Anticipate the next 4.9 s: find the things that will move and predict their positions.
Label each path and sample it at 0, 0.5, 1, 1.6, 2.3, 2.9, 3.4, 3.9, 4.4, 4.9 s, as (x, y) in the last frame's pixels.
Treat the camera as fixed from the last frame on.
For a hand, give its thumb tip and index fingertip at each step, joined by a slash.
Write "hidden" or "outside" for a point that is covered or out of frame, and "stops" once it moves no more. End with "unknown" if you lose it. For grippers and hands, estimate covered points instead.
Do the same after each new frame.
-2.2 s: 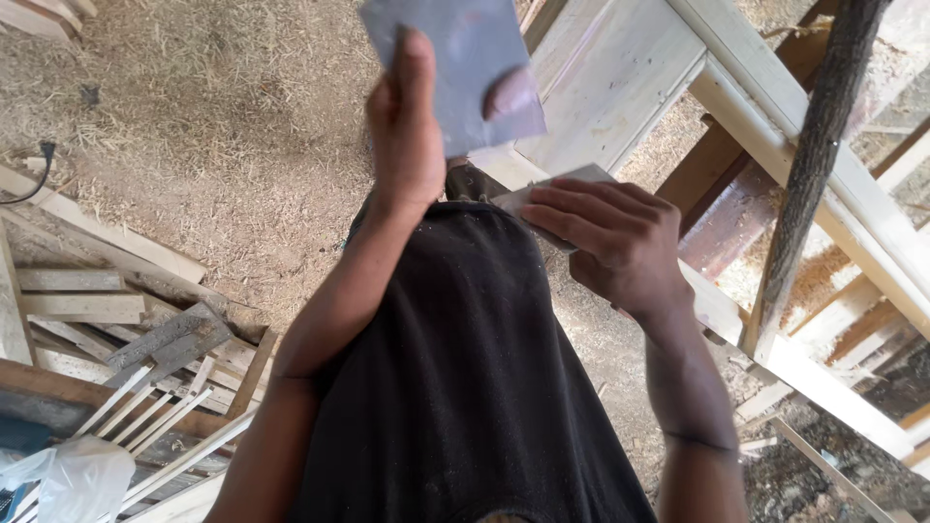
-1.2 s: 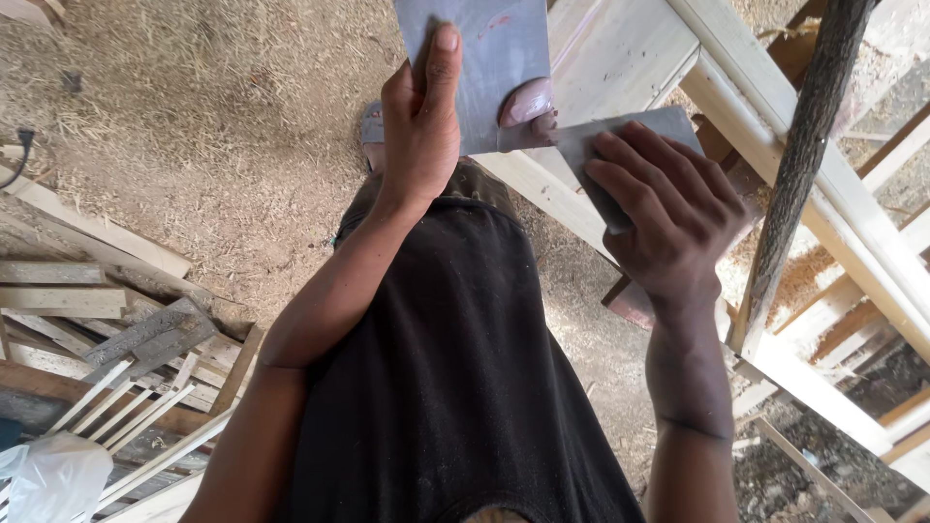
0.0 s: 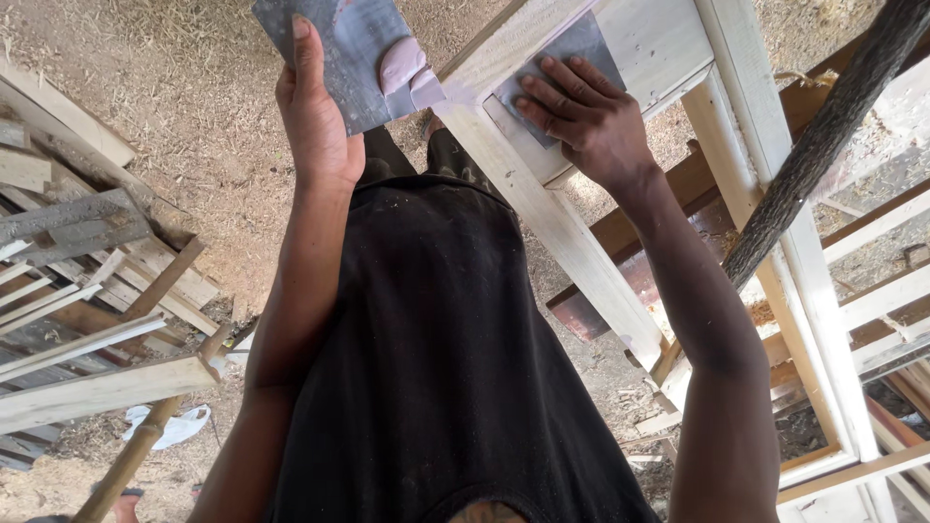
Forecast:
large metal plate with pink putty: (349, 51) (361, 54) (393, 65) (393, 70) (255, 123) (269, 121) (267, 122) (264, 123) (270, 124) (276, 121)
small metal scraper blade: (559, 80) (572, 93) (620, 92) (507, 110) (492, 35) (487, 32) (489, 28) (513, 54) (493, 41) (491, 40)
left hand: (300, 40)/(335, 22) (314, 42)/(346, 23) (346, 60)/(384, 46) (364, 79)/(404, 107) (212, 138)/(243, 103) (228, 134)/(264, 107) (225, 137)/(260, 107) (224, 139)/(259, 107) (227, 140)/(262, 109) (238, 139)/(273, 111)
right hand: (547, 112)/(517, 108) (566, 119)/(538, 121) (604, 89)/(573, 99) (512, 137)/(463, 138) (496, 52)/(457, 52) (487, 60)/(448, 51) (490, 52)/(451, 46) (506, 55)/(473, 72) (496, 57)/(453, 56) (493, 69)/(445, 54)

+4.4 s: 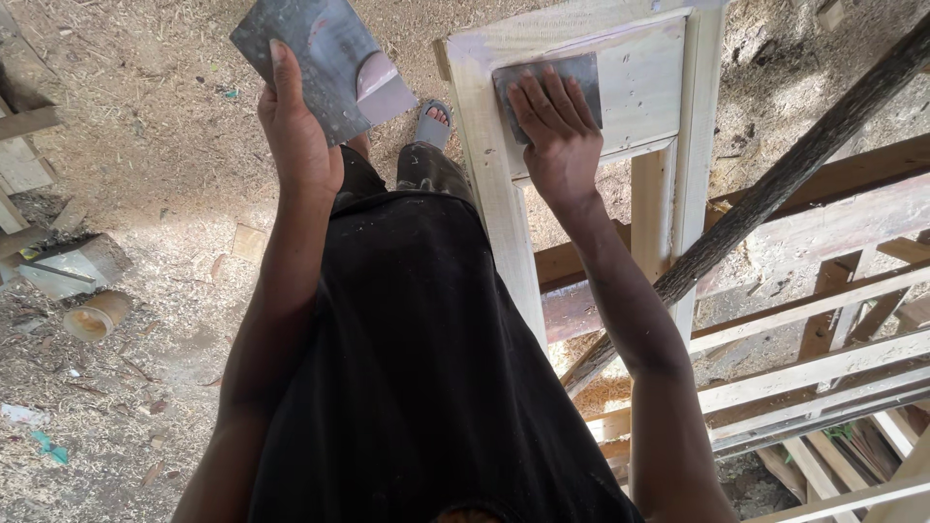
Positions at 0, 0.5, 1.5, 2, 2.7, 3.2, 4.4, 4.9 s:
large metal plate with pink putty: (323, 64) (328, 65) (324, 88) (304, 91) (308, 98) (385, 100) (301, 73) (364, 81)
small metal scraper blade: (549, 96) (543, 94) (563, 96) (534, 125) (564, 182) (509, 216) (545, 102) (506, 128)
left hand: (276, 59)/(316, 45) (285, 62)/(324, 53) (280, 87)/(318, 75) (260, 89)/(298, 79) (262, 104)/(299, 90) (323, 107)/(372, 80) (245, 75)/(283, 42) (322, 67)/(352, 118)
right hand: (545, 109)/(512, 91) (533, 117)/(501, 85) (575, 116)/(573, 75) (548, 155)/(540, 112) (570, 193)/(540, 166) (514, 240)/(518, 247) (551, 104)/(533, 80) (498, 165)/(468, 151)

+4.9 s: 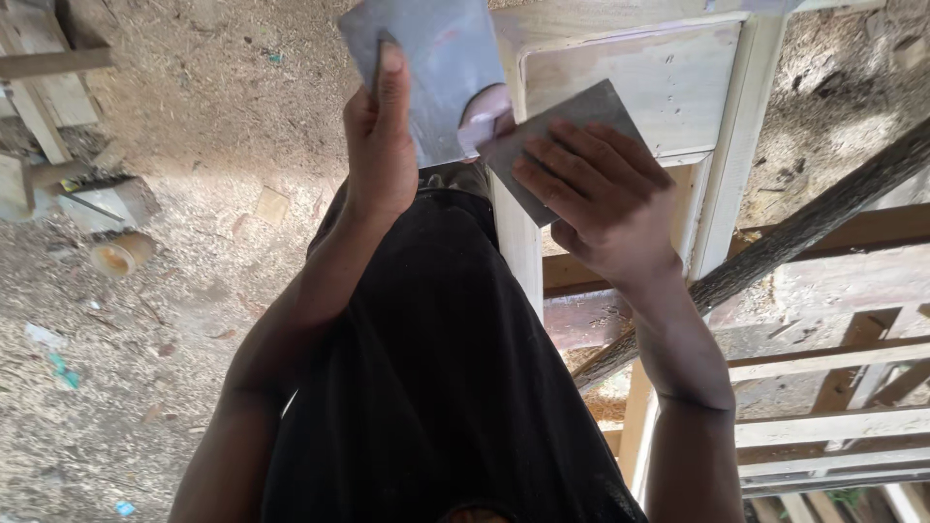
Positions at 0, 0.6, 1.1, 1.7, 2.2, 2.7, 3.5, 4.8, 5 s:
large metal plate with pink putty: (433, 76) (357, 101) (361, 110) (349, 107) (338, 85) (343, 96) (335, 101) (356, 99) (400, 100)
small metal scraper blade: (570, 151) (582, 106) (541, 114) (572, 107) (557, 135) (587, 103) (646, 163) (642, 136) (619, 193)
left hand: (394, 56)/(413, 109) (306, 93)/(353, 80) (311, 98)/(356, 78) (301, 105)/(344, 85) (285, 92)/(324, 67) (293, 99)/(332, 76) (280, 101)/(322, 69) (306, 92)/(353, 72) (348, 90)/(395, 68)
right hand: (553, 187)/(525, 168) (605, 127)/(592, 84) (547, 142)/(546, 105) (582, 134)/(585, 104) (563, 154)/(561, 127) (595, 133)/(592, 119) (647, 177)/(657, 162) (642, 149)/(648, 105) (609, 195)/(604, 171)

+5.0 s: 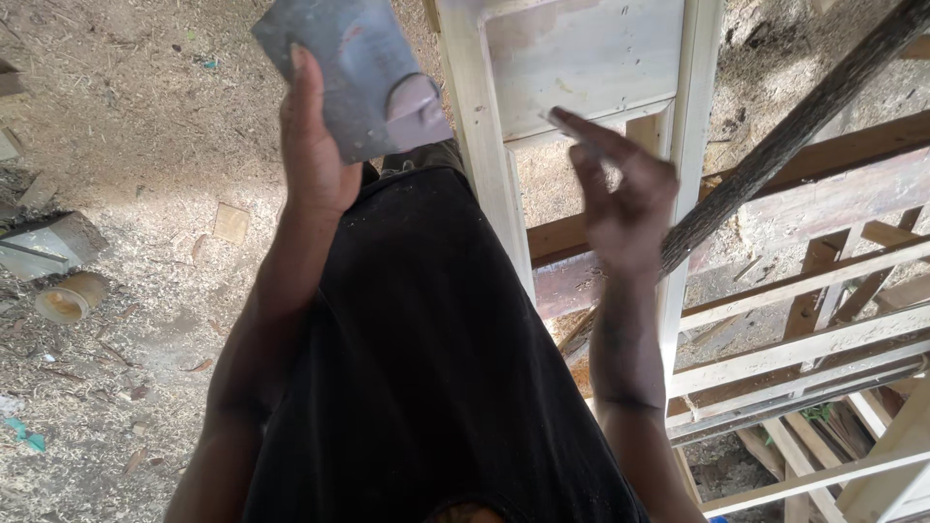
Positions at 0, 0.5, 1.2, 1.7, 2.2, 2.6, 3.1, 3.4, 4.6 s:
large metal plate with pink putty: (352, 76) (406, 100) (388, 81) (234, 66) (324, 117) (388, 107) (380, 174) (346, 132) (305, 131)
small metal scraper blade: (584, 142) (539, 171) (488, 187) (546, 186) (556, 186) (482, 269) (509, 225) (581, 201) (573, 121)
left hand: (296, 67)/(340, 43) (336, 101)/(386, 85) (348, 97)/(378, 146) (177, 73)/(242, 89) (268, 139)/(312, 90) (344, 146)/(391, 111) (326, 199)/(368, 175) (302, 173)/(353, 165) (251, 143)/(306, 128)
right hand: (574, 146)/(567, 122) (523, 175)/(515, 172) (499, 217)/(453, 196) (555, 185)/(525, 175) (561, 201)/(555, 218) (486, 290)/(483, 275) (511, 219)/(484, 216) (585, 209)/(582, 198) (587, 125)/(558, 129)

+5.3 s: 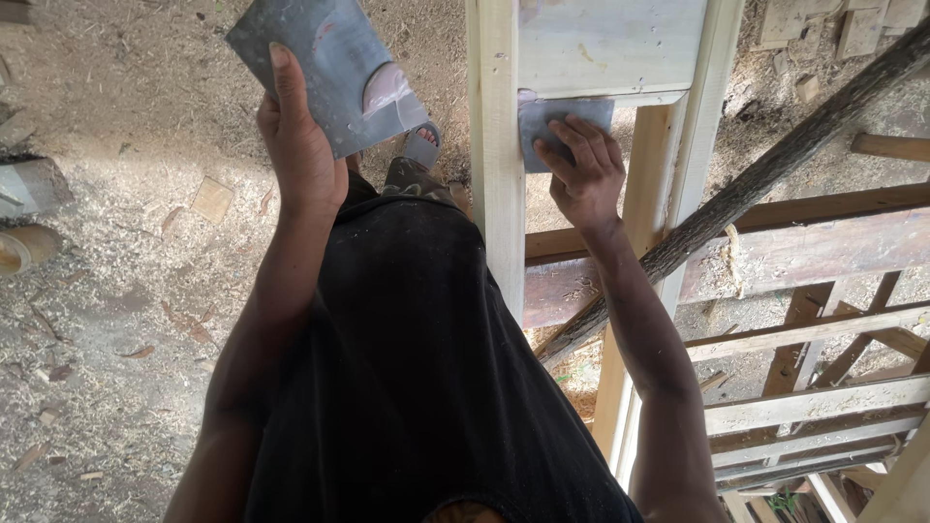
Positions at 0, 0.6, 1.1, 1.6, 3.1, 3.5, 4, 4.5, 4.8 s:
large metal plate with pink putty: (328, 70) (327, 70) (333, 66) (328, 67) (324, 67) (316, 53) (369, 52) (362, 53) (359, 52)
small metal scraper blade: (567, 134) (568, 119) (565, 131) (565, 126) (578, 119) (581, 133) (603, 118) (576, 91) (579, 105)
left hand: (277, 66)/(325, 75) (277, 67)/(327, 75) (284, 62)/(331, 72) (276, 61)/(326, 72) (277, 62)/(323, 67) (264, 57)/(304, 48) (318, 46)/(357, 49) (314, 45)/(353, 53) (309, 48)/(350, 56)
right hand: (561, 146)/(539, 148) (570, 134)/(548, 129) (558, 148)/(538, 143) (567, 148)/(542, 141) (580, 132)/(556, 134) (588, 147)/(562, 143) (622, 124)/(598, 107) (579, 96)/(550, 86) (584, 112)/(555, 109)

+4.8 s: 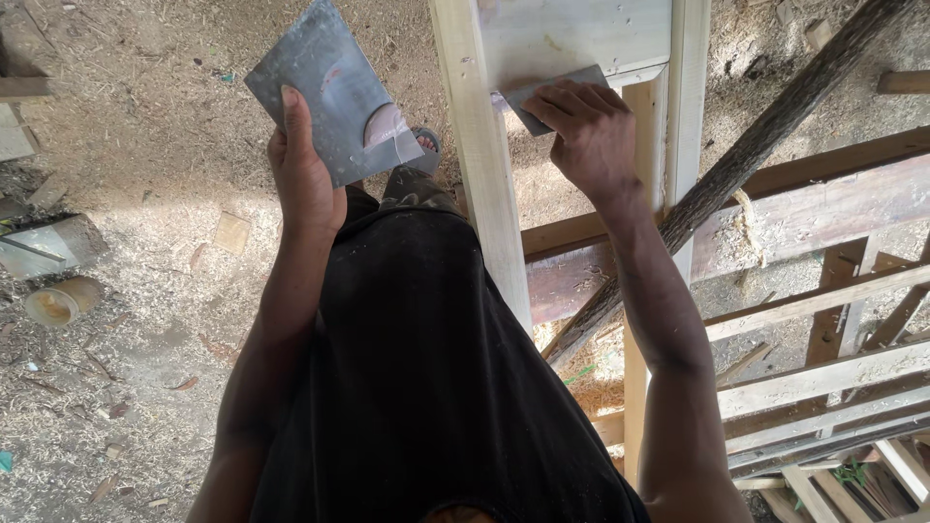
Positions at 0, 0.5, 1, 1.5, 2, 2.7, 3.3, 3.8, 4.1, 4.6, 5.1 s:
large metal plate with pink putty: (333, 96) (329, 100) (334, 95) (330, 96) (382, 92) (380, 80) (356, 60) (325, 53) (323, 53) (351, 68) (353, 68)
small metal scraper blade: (557, 99) (556, 114) (543, 110) (544, 135) (543, 176) (551, 169) (537, 161) (544, 110) (548, 111) (562, 104) (560, 144)
left hand: (286, 103)/(328, 101) (282, 107)/(324, 104) (287, 101)/(328, 98) (286, 101)/(325, 93) (334, 99)/(378, 82) (338, 92)/(364, 149) (325, 66)/(353, 121) (274, 61)/(320, 57) (273, 64)/(322, 67) (304, 74)/(346, 73) (314, 72)/(349, 67)
right hand: (563, 104)/(533, 107) (559, 120)/(529, 124) (549, 117)/(519, 119) (550, 135)/(520, 142) (538, 187)/(542, 172) (529, 193)/(522, 190) (555, 168)/(514, 169) (547, 121)/(515, 112) (554, 124)/(523, 119) (560, 105)/(535, 103) (571, 135)/(540, 141)

